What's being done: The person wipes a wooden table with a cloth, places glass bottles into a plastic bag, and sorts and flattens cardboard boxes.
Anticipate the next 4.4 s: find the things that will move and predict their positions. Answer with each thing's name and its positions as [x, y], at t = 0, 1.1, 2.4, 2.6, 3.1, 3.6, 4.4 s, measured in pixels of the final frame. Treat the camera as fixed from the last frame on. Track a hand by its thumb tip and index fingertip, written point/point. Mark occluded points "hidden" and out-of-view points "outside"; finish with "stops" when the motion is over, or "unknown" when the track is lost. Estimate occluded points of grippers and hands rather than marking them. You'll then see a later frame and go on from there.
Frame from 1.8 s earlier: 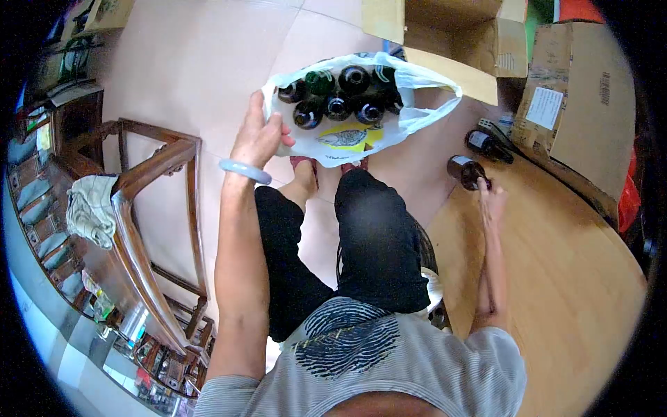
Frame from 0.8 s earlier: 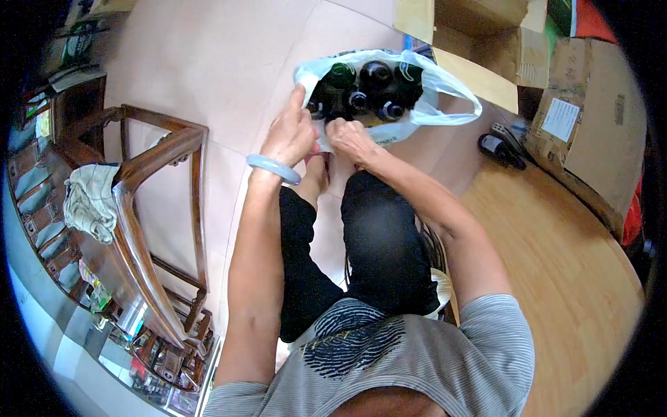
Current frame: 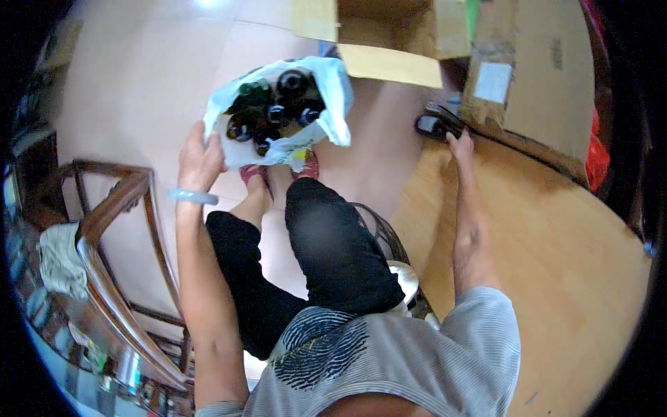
brown glass bottle: [434, 127] [339, 171] [271, 155] [277, 149] [282, 146] hidden hidden
white plastic bag of bottles: [279, 113] [253, 126] [249, 124] [251, 122] [266, 118] [263, 114] [284, 93]
left hand: [216, 131]/[213, 127] [212, 161]/[211, 134] [228, 156]/[232, 142] [221, 154]/[225, 134] [205, 132]/[207, 130] [214, 121]/[214, 130] [286, 83]/[290, 97]
right hand: [449, 137]/[461, 130] [416, 191]/[415, 184] [286, 159]/[294, 150] [295, 159]/[292, 153] [281, 136]/[287, 116] [317, 121]/[307, 108] [309, 130]/[310, 120]

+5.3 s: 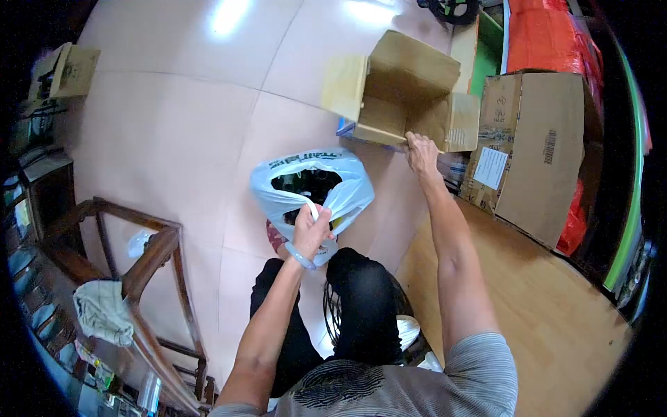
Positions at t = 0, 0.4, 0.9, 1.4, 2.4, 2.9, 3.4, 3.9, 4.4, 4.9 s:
white plastic bag of bottles: [311, 192] [302, 195] [239, 219] [128, 147] hidden hidden hidden hidden hidden hidden
open cardboard beer box with blue print: [403, 99] [455, 168] [565, 293] [610, 114] hidden hidden hidden hidden hidden hidden
left hand: [328, 209]/[324, 211] [301, 229]/[301, 239] [155, 239]/[152, 253] [45, 173]/[44, 176] unknown
right hand: [405, 146]/[409, 142] [415, 234]/[420, 228] [477, 353]/[486, 349] [549, 196]/[553, 190] unknown

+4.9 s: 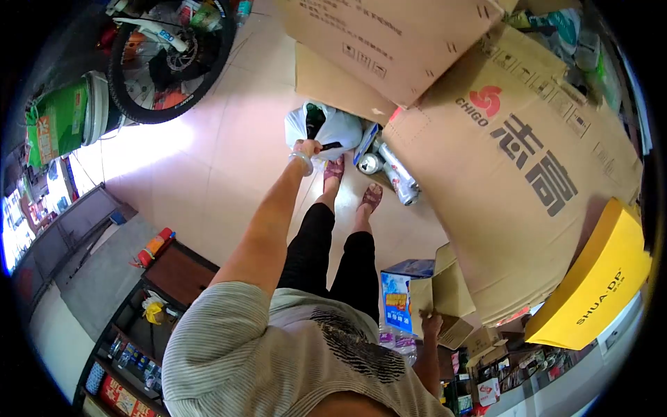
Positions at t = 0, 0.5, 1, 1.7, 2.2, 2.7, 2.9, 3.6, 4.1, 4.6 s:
open cardboard beer box with blue print: [427, 299] [429, 298] [424, 290] [421, 293] [412, 320] [290, 343] [313, 385] hidden hidden hidden
left hand: [319, 147]/[317, 149] [331, 129]/[322, 125] [316, 133]/[313, 133] [248, 223]/[250, 223] [216, 249]/[218, 248] [169, 217]/[170, 215] [180, 214]/[182, 213] [331, 244]/[339, 199] [486, 351]/[519, 320] [359, 276]/[362, 248]
right hand: [421, 312]/[431, 311] [421, 312]/[431, 309] [410, 308]/[419, 307] [405, 311]/[413, 309] [393, 322]/[404, 322] [306, 356]/[330, 348] [319, 384]/[352, 368] unknown

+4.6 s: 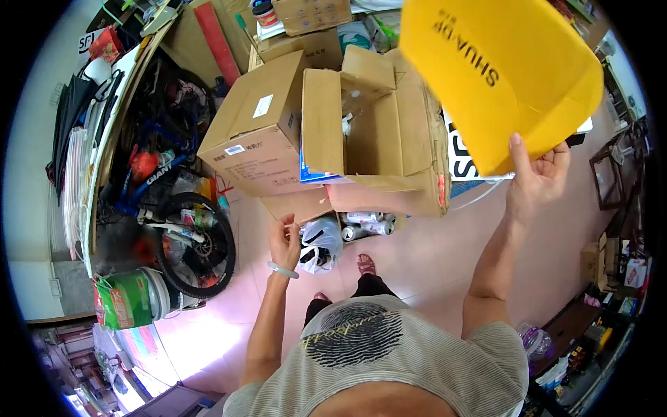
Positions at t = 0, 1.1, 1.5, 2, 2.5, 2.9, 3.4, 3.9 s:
yellow SHUA-DP shoebox: [500, 78] [459, 103] [464, 112] [473, 106] [489, 87] stops
white foam box with orange tape: [561, 95] [561, 95] [561, 95] [561, 95] [561, 95] [561, 95] [565, 99] [575, 88]
left hand: [295, 224]/[292, 217] [318, 151]/[317, 156] [320, 160]/[323, 164] [323, 158]/[328, 166] [353, 230]/[354, 235] [461, 249]/[456, 248] [441, 228]/[436, 230] [481, 203]/[478, 208]
right hand: [516, 134]/[539, 123] [474, 153]/[481, 125] [485, 138]/[483, 129] [525, 133]/[526, 122] [509, 144]/[502, 147] [530, 151]/[524, 161] [580, 134]/[590, 143] [591, 123]/[597, 125]

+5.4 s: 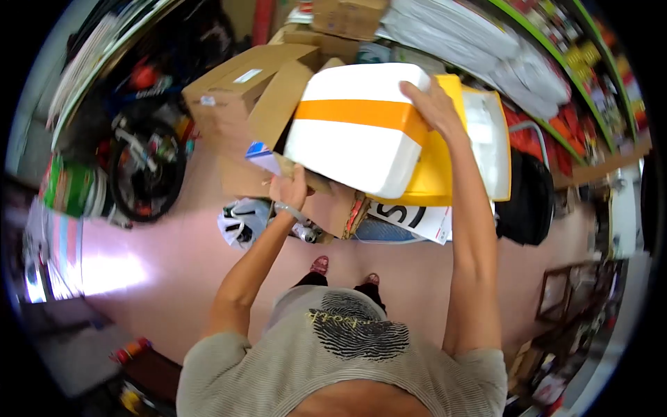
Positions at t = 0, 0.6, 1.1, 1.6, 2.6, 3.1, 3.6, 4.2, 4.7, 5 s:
yellow SHUA-DP shoebox: [453, 146] [453, 146] [452, 150] [451, 140] [442, 136] [442, 136] [446, 133] [478, 131] [539, 128] [481, 127]
white foam box with orange tape: [356, 125] [352, 133] [352, 131] [364, 117] [335, 134] [366, 147] [362, 144] [395, 132] [469, 139] [442, 148]
left hand: [298, 165]/[305, 172] [307, 181]/[314, 184] [319, 169]/[329, 173] [328, 157]/[335, 164] [315, 187]/[323, 189] [356, 190]/[365, 179] [339, 187]/[354, 176] [357, 183]/[366, 171] [450, 181]/[436, 168] [447, 163]/[443, 152]
right hand: [404, 87]/[433, 85] [493, 222]/[499, 223] [484, 190]/[482, 193] [493, 177]/[486, 180] [456, 335]/[457, 338] [469, 275]/[468, 272] [469, 161]/[472, 152] [540, 158]/[530, 151] [561, 169]/[553, 160] [536, 170]/[525, 160]

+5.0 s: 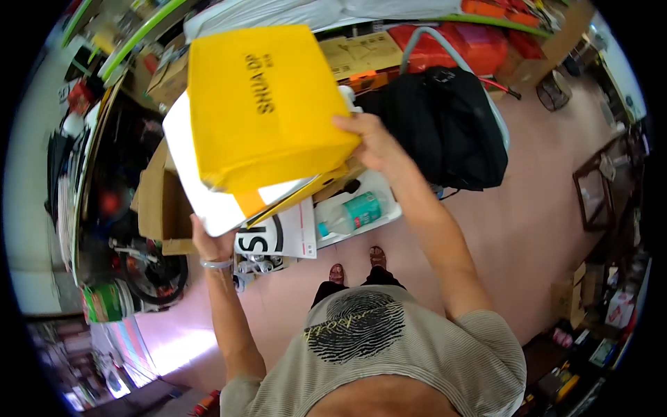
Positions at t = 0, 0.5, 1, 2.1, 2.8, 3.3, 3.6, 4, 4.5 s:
yellow SHUA-DP shoebox: [271, 115] [308, 87] [456, 91] [434, 79] [418, 109] [415, 123] stops
white foam box with orange tape: [214, 188] [194, 64] [411, 75] [311, 90] [313, 124] stops
white SF mailer envelope: [277, 234] [277, 234] [277, 234] [277, 234] [277, 234] [277, 234] [277, 234] [254, 220] [230, 200]
left hand: [195, 214]/[212, 193] [225, 168]/[244, 148] [432, 78]/[397, 86] [260, 132]/[270, 137] [262, 169]/[276, 170] [210, 227]/[220, 219] [206, 266]/[191, 260] [230, 254]/[203, 234] [221, 239]/[203, 220]
right hand: [338, 117]/[324, 114] [409, 112]/[392, 91] [506, 113]/[491, 109] [506, 101]/[492, 101] [478, 115]/[481, 122] [351, 233]/[348, 231] [287, 279]/[293, 276] [260, 262]/[268, 255] [237, 228]/[241, 224]

